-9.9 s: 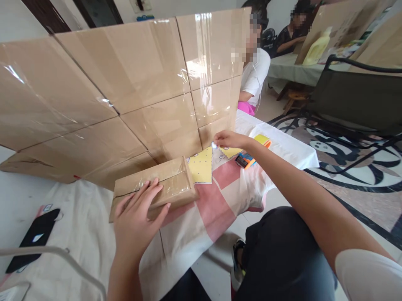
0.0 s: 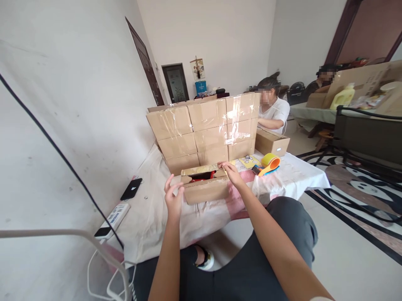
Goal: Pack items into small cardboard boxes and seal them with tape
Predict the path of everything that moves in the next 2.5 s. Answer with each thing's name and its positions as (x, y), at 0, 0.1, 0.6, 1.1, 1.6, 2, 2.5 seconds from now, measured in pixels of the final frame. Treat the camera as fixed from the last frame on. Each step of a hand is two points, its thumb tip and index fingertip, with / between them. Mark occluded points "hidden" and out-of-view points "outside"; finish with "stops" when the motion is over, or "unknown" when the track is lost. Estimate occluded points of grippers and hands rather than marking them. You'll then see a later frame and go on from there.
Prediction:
orange and blue tape dispenser with yellow roll: (267, 165) (267, 165) (267, 165) (267, 164) (262, 161) (246, 160) (237, 173)
left hand: (183, 188)/(180, 182) (178, 179)/(175, 176) (188, 173)/(188, 168) (197, 180)/(196, 180) (198, 179)/(197, 179) (205, 178)/(207, 175) (222, 179)/(224, 183)
right hand: (222, 164)/(220, 169) (222, 164)/(220, 167) (226, 166)/(224, 160) (269, 160)/(271, 162) (258, 158)/(259, 163) (248, 158)/(244, 160) (242, 172)/(240, 177)

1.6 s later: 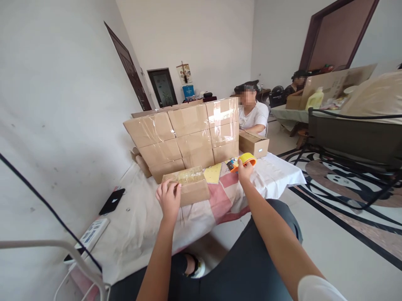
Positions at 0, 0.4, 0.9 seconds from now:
orange and blue tape dispenser with yellow roll: (242, 163) (224, 163) (214, 177)
left hand: (179, 186)/(180, 185) (187, 184)/(188, 181) (201, 184)/(204, 188)
right hand: (240, 160)/(241, 165) (226, 161)/(223, 163) (218, 177)/(219, 181)

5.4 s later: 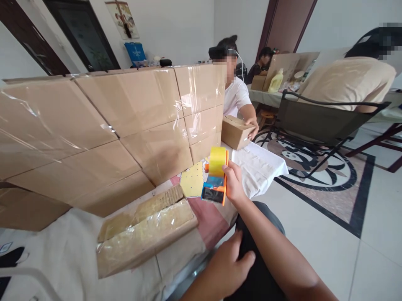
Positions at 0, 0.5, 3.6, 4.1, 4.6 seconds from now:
orange and blue tape dispenser with yellow roll: (216, 176) (219, 181) (224, 177) (222, 175) (221, 174)
left hand: (256, 256)/(252, 234) (219, 200)/(214, 193) (226, 199)/(224, 203) (223, 195)/(221, 201) (218, 189)/(221, 199)
right hand: (223, 163)/(213, 168) (229, 173)/(221, 182) unknown

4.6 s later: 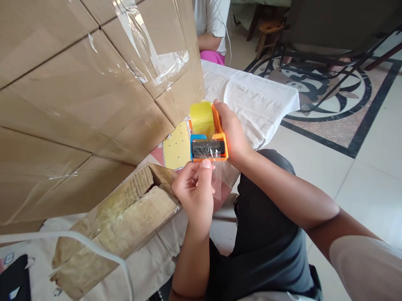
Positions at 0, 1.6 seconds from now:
orange and blue tape dispenser with yellow roll: (207, 132) (230, 130)
left hand: (205, 160)/(212, 171) (223, 237)/(218, 201)
right hand: (220, 88)/(202, 115) (223, 119)/(227, 102)

